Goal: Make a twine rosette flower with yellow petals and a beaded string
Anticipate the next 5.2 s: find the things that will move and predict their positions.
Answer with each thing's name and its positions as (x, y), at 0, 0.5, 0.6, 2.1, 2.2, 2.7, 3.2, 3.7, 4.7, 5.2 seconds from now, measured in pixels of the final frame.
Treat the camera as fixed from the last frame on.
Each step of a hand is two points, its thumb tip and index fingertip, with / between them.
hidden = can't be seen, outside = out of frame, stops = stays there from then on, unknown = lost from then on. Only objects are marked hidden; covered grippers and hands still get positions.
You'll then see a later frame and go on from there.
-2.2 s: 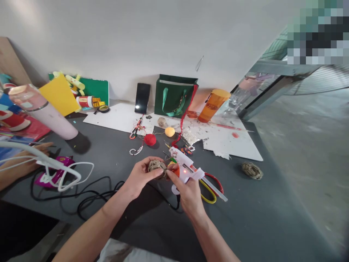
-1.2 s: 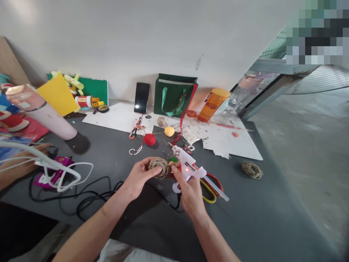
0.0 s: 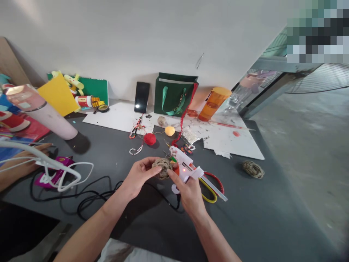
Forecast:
brown twine rosette: (162, 168) (165, 170) (165, 170) (155, 158) (155, 158) (155, 158) (152, 157) (153, 154) (152, 155) (159, 164)
white hot glue gun: (185, 167) (187, 166) (187, 166) hidden (177, 175) (177, 176) (182, 174) (181, 175) (178, 177) (186, 176)
left hand: (163, 167)/(163, 161) (163, 167)/(164, 161) (163, 166)/(165, 161) (148, 153)/(155, 153) (149, 152)/(155, 153) (150, 153)/(155, 154) (146, 152)/(153, 152) (146, 152)/(152, 150) (144, 152)/(149, 150) (154, 158)/(162, 156)

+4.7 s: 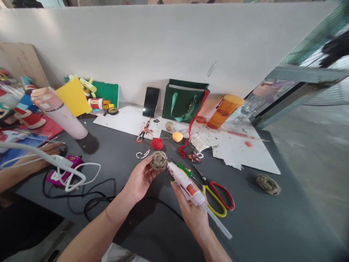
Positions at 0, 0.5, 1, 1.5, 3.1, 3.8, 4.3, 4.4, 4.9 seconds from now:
brown twine rosette: (159, 161) (167, 170) (168, 171) (167, 170) (167, 169) (174, 172) (174, 174) (174, 174) (177, 172)
white hot glue gun: (187, 186) (195, 186) (194, 184) (194, 185) hidden (201, 179) (203, 177) (203, 176) (206, 178)
left hand: (152, 157)/(157, 155) (162, 163)/(170, 162) (163, 164)/(170, 164) (163, 163)/(170, 164) (163, 163)/(169, 164) (174, 182)/(173, 162) (172, 173)/(173, 164) (174, 175)/(174, 168) (175, 178)/(174, 169)
right hand: (173, 183)/(173, 187) (180, 181)/(179, 174) (180, 180)/(178, 175) (179, 181)/(176, 173) unknown

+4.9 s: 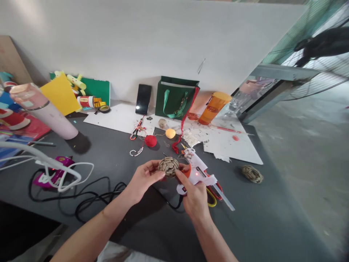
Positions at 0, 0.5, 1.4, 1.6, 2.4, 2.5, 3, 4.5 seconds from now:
brown twine rosette: (169, 167) (168, 171) (151, 166) (149, 167) (147, 165) stops
white hot glue gun: (196, 171) (196, 171) (203, 172) (218, 174) (193, 171) (191, 171) (190, 174) (187, 175)
left hand: (167, 172)/(166, 164) (167, 171)/(166, 168) (150, 161)/(153, 160) (148, 162)/(151, 162) (169, 174)/(172, 171) (168, 174)/(171, 172) (162, 170)/(166, 172) (161, 168)/(165, 171)
right hand: (177, 170)/(183, 169) (176, 170)/(181, 169) (188, 168)/(186, 177) (208, 170)/(204, 179) (181, 172)/(183, 173) (180, 172)/(181, 173) (174, 174)/(176, 176) (174, 177)/(176, 179)

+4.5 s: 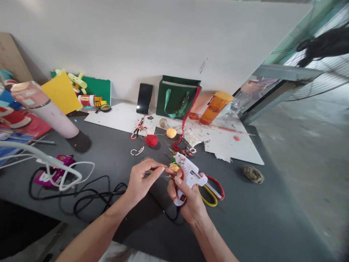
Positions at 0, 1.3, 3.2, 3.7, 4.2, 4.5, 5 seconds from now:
brown twine rosette: (148, 164) (148, 164) (148, 164) (148, 164) (148, 164) (152, 171) (155, 155)
white hot glue gun: (188, 175) (191, 172) (198, 189) (184, 198) (186, 198) (189, 196) (185, 197)
left hand: (163, 168)/(166, 170) (171, 178)/(169, 181) unknown
right hand: (176, 176)/(178, 178) (186, 175)/(186, 177) (189, 186)/(183, 194) (182, 193)/(176, 191) (190, 201)/(183, 197) (191, 204)/(186, 197) (184, 207)/(189, 217)

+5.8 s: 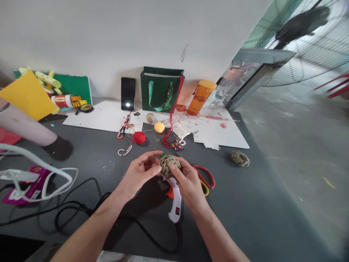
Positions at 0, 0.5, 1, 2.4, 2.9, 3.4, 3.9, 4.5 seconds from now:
brown twine rosette: (170, 167) (166, 168) (164, 169) (164, 165) (164, 167) (161, 167) (158, 170) (158, 171)
left hand: (162, 166)/(162, 154) (160, 169)/(161, 153) (155, 168)/(160, 153) (160, 170)/(164, 154) (157, 163)/(161, 159) (153, 159)/(160, 152) (161, 166)/(164, 165) (159, 164)/(163, 164)
right hand: (169, 163)/(166, 161) (168, 165)/(167, 160) (166, 173)/(169, 164) (166, 174)/(168, 159) (162, 175)/(163, 155) (158, 176)/(160, 152) (163, 175)/(159, 152) (154, 180)/(158, 153)

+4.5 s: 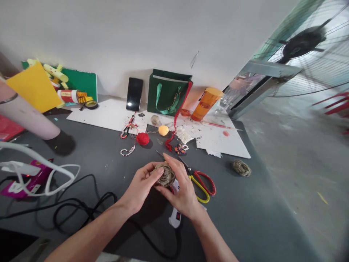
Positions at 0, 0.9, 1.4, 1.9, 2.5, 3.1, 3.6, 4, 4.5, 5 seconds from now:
brown twine rosette: (165, 175) (166, 171) (167, 173) (149, 159) (144, 157) (147, 158) (152, 162) stops
white hot glue gun: (177, 202) (177, 202) (177, 202) (177, 202) (181, 197) (194, 207) (203, 188) (178, 174) stops
left hand: (166, 168)/(168, 167) (168, 171)/(173, 163) (169, 173)/(175, 166) (143, 153)/(151, 149) (137, 149)/(145, 146) (140, 151)/(148, 147) (146, 154)/(154, 150) (146, 155)/(153, 146) stops
right hand: (158, 183)/(165, 156) (171, 172)/(169, 172) (171, 171)/(169, 173) (198, 199)/(203, 212) (176, 209)/(171, 198) (193, 218)/(194, 209) (188, 191)/(183, 187) (172, 174)/(165, 182) (171, 174)/(167, 191) (168, 174)/(171, 193)

